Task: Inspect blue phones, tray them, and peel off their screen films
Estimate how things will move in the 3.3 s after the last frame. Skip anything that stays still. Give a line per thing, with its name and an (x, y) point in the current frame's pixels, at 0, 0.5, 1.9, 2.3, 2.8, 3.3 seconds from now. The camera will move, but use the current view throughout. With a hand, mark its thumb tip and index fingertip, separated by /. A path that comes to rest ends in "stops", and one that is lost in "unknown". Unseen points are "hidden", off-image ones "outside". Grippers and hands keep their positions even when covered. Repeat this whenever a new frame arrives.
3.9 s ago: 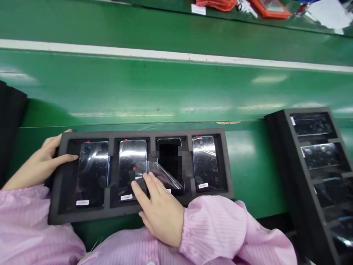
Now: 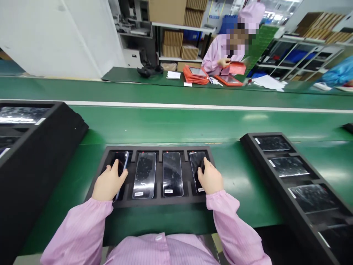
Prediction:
blue phone: (121, 171) (118, 176) (107, 176) (107, 176) (110, 175) (107, 175)
blue phone: (145, 174) (145, 174) (147, 171) (148, 173) (152, 170) (148, 173)
blue phone: (173, 174) (173, 174) (185, 170) (177, 171) stops
blue phone: (199, 171) (207, 162) (185, 172) (185, 172) (188, 168) (187, 169)
left hand: (122, 169)/(115, 161) (112, 168)/(110, 160) (142, 176)/(145, 166) (111, 145)/(114, 145) (108, 143)/(111, 146) (102, 146)/(111, 153)
right hand: (200, 169)/(203, 159) (208, 166)/(209, 159) (187, 166)/(196, 153) (192, 160)/(197, 151) (207, 149)/(209, 152) (208, 149)/(206, 151)

